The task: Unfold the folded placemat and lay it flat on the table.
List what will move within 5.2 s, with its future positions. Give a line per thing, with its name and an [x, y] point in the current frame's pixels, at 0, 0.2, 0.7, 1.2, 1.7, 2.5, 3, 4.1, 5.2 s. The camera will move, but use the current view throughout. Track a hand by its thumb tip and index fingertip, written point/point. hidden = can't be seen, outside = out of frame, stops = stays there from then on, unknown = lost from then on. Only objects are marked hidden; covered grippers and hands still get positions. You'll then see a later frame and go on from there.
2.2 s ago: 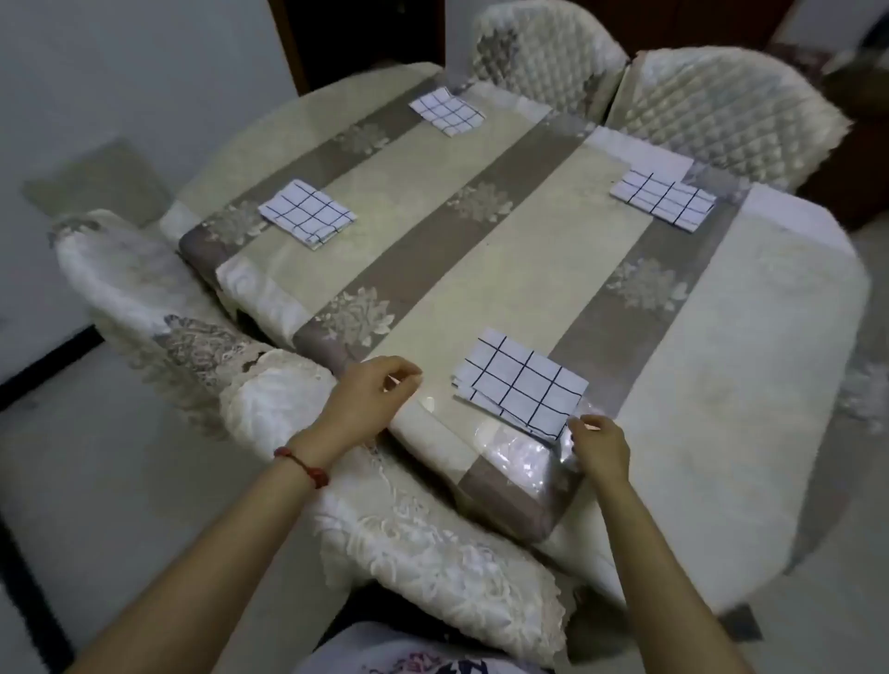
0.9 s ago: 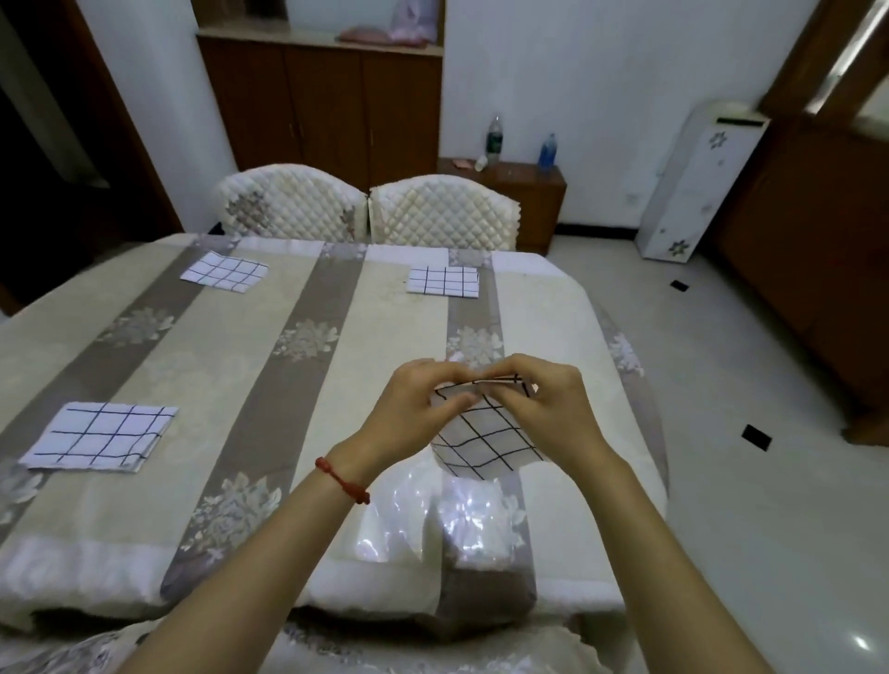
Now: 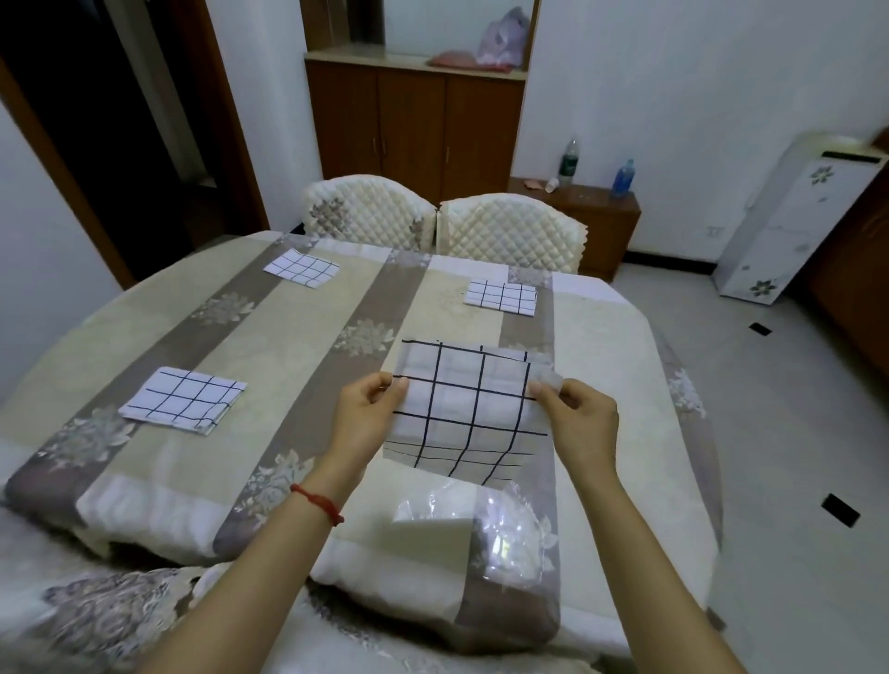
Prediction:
white grid-patterned placemat: [465, 414] [492, 435] [491, 462] [481, 428] [429, 457] [466, 409] [481, 412] [502, 305] [475, 425]
left hand: [404, 378]/[410, 390] [428, 367]/[420, 345] [493, 380]/[495, 395] [385, 331]/[388, 345] [485, 342]/[492, 363] [339, 330]/[339, 354] [347, 277]/[348, 296] [361, 215]/[372, 224] [331, 467]/[332, 465]
right hand: [529, 380]/[549, 414] [519, 378]/[519, 387] [525, 394]/[514, 388] [579, 395]/[575, 398] [501, 364]/[497, 337] [629, 353]/[639, 356] [640, 310]/[632, 306] [663, 274]/[665, 270] [618, 526]/[605, 519]

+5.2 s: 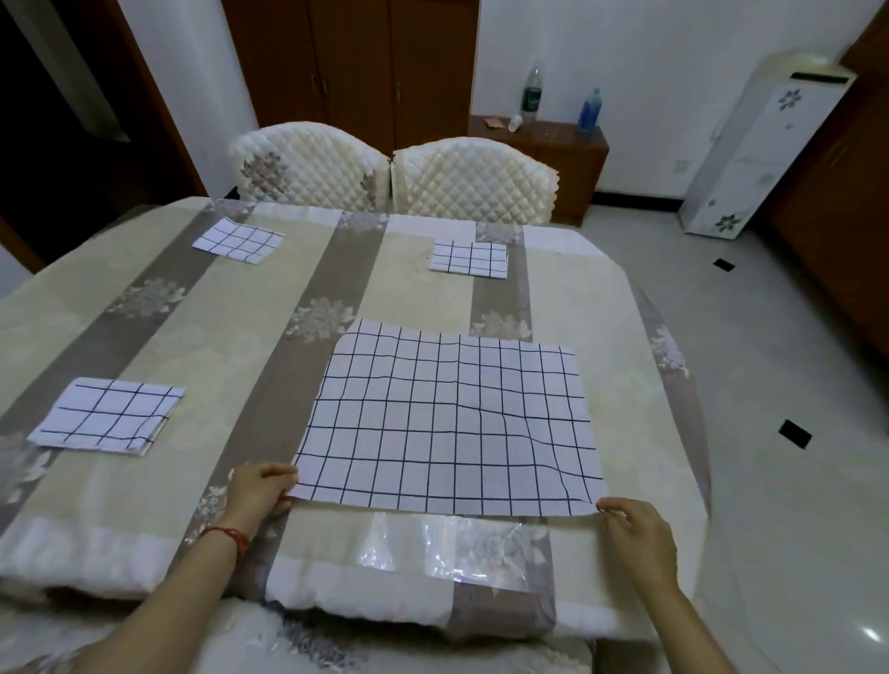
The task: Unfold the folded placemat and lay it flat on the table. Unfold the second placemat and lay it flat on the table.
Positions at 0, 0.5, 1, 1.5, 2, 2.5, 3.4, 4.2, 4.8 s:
white grid-patterned placemat: [453, 417] [450, 431] [452, 438] stops
left hand: [294, 479]/[296, 475] [296, 478]/[291, 474] [419, 444]/[399, 410] [416, 460]/[399, 426] [416, 462]/[398, 426] [416, 458]/[397, 424] [429, 445]/[422, 416] [291, 459]/[285, 441] [72, 403]/[79, 382]
right hand: [611, 512]/[598, 504] [596, 511]/[587, 512] [509, 455]/[526, 424] [509, 467]/[528, 438] [459, 434]/[464, 411] [459, 450]/[474, 428] [457, 448]/[472, 420] [411, 446]/[423, 419] [160, 434]/[180, 422]

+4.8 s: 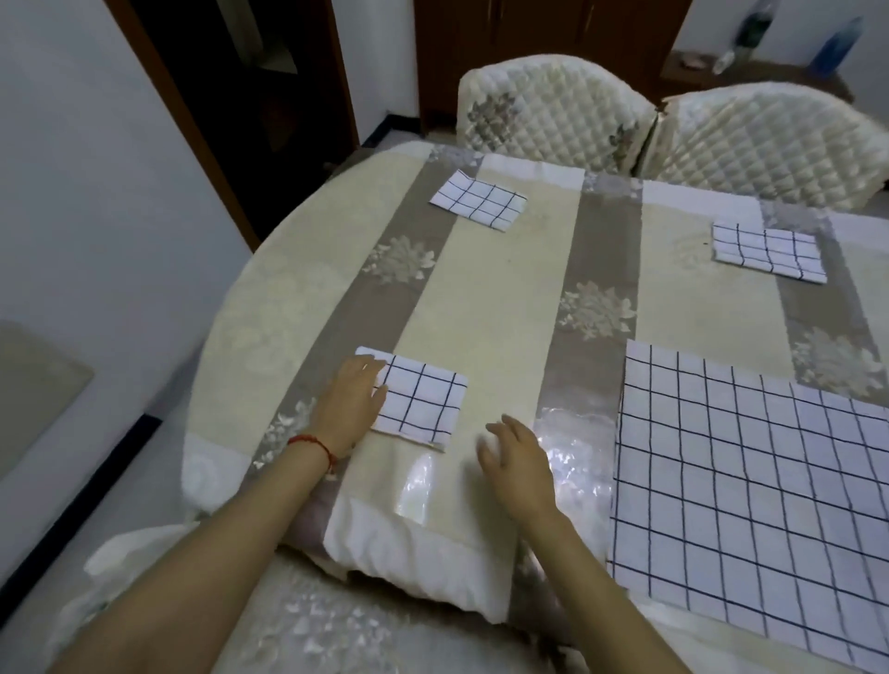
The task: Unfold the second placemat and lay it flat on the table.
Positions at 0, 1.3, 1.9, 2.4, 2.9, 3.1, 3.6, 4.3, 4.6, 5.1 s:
white grid-patterned placemat: [408, 396] [470, 447] [524, 414] [542, 444] [521, 431] [556, 459] [528, 458] [496, 459] [494, 435] [494, 404]
left hand: [381, 385]/[379, 360] [484, 404]/[482, 388] [424, 384]/[428, 392] [534, 363]/[535, 381] [445, 326]/[429, 298] [522, 351]/[522, 386] [476, 357]/[478, 379] [555, 372]/[556, 364] [476, 293]/[463, 324] [498, 335]/[454, 261]
right hand: [483, 440]/[486, 424] [483, 422]/[483, 448] [600, 375]/[591, 380] [578, 398]/[580, 399] [583, 384]/[587, 406] [552, 380]/[568, 410] [556, 393]/[586, 430] [546, 363]/[554, 377] [593, 410]/[608, 443] [593, 376]/[602, 401]

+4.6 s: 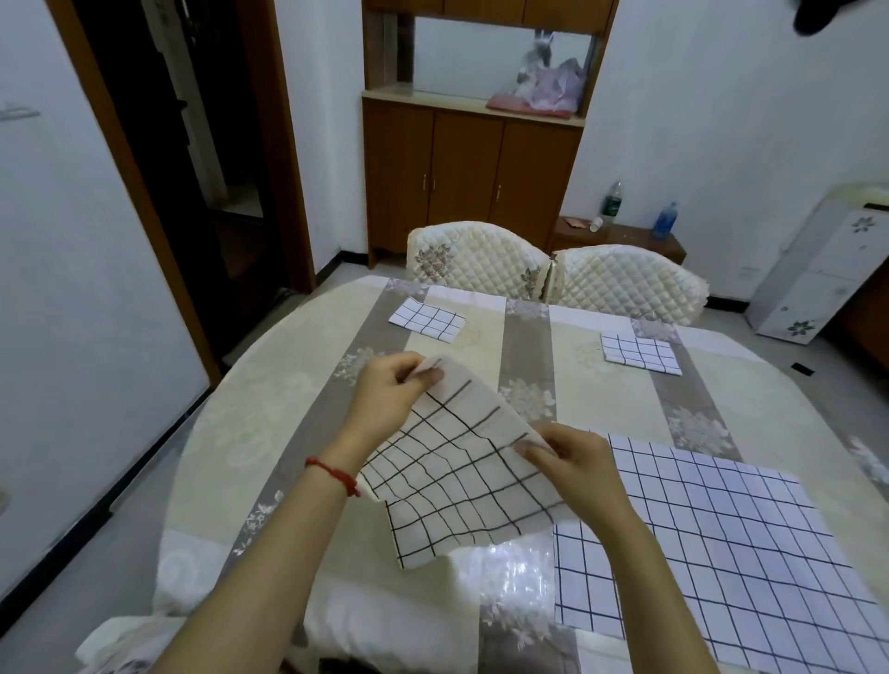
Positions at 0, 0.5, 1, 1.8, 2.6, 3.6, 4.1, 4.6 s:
white grid-patterned placemat: [456, 470] [454, 449] [467, 485] [463, 455] [430, 375] [424, 449] [422, 463] [406, 464]
left hand: [440, 371]/[433, 390] [455, 395]/[426, 352] [467, 402]/[473, 414] [423, 390]/[435, 398] [332, 279]/[336, 275] [284, 473]/[296, 468] [306, 482]/[283, 473] [268, 485]/[254, 490]
right hand: [518, 443]/[528, 461] [514, 419]/[522, 436] [476, 420]/[497, 437] [526, 395]/[518, 399] [592, 297]/[583, 301] [547, 507]/[537, 513] [552, 520]/[554, 526] [535, 542]/[541, 529]

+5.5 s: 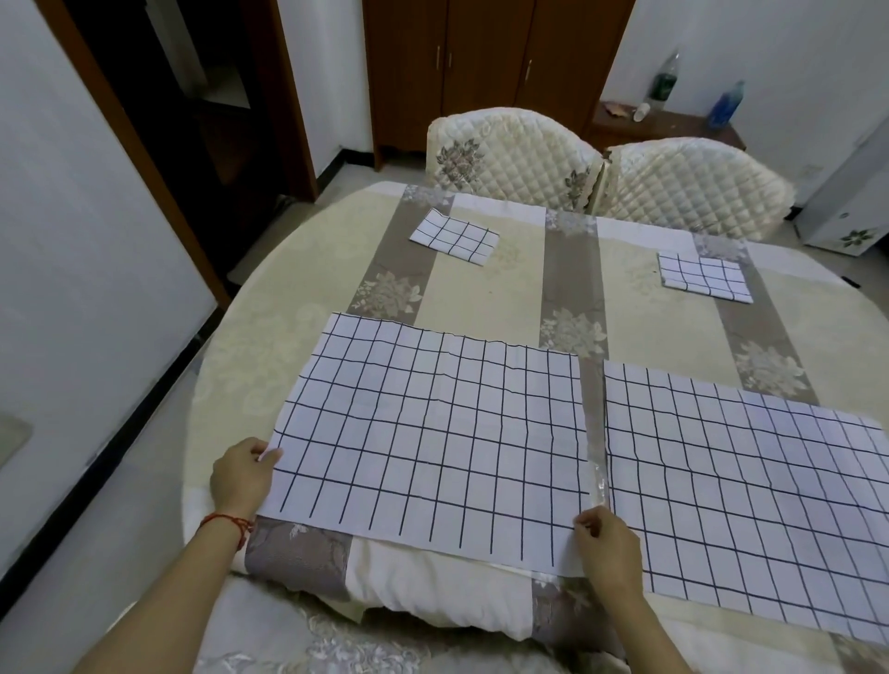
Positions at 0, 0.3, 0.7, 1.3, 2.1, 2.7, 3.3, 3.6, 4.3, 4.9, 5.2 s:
left hand: [278, 449]/[269, 456] [278, 445]/[272, 453] [285, 443]/[266, 432] [445, 428]/[432, 408] [447, 426]/[433, 398] [377, 404]/[346, 379] [366, 375]/[352, 346] [373, 404]/[353, 380] outside outside outside
right hand: [580, 521]/[572, 519] [582, 518]/[574, 517] [583, 511]/[582, 507] [467, 430]/[473, 408] [522, 371]/[538, 355] [469, 421]/[481, 394] [467, 425]/[478, 395] [444, 409]/[453, 384] outside outside/[0, 667] [7, 586]/[34, 571]

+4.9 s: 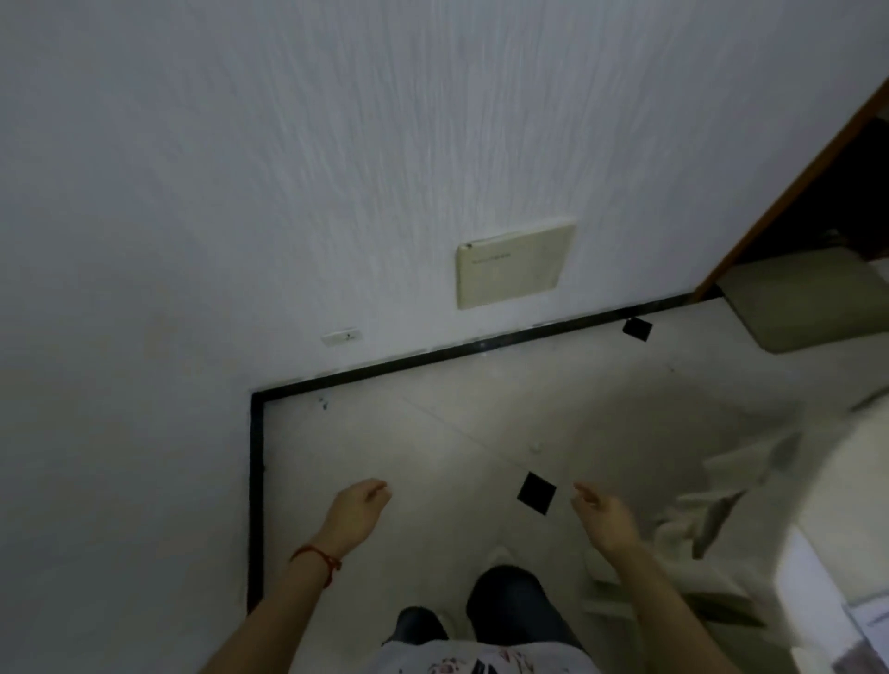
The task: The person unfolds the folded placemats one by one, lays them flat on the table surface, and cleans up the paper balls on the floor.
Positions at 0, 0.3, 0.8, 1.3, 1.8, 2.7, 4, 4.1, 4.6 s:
left hand: [389, 492]/[388, 488] [433, 369]/[437, 381] [501, 280]/[499, 284] [685, 221]/[682, 230] [765, 219]/[757, 227] outside outside outside outside
right hand: [576, 496]/[574, 486] [594, 435]/[594, 434] [657, 339]/[654, 344] [735, 358]/[728, 363] [885, 329]/[876, 340] outside outside outside outside

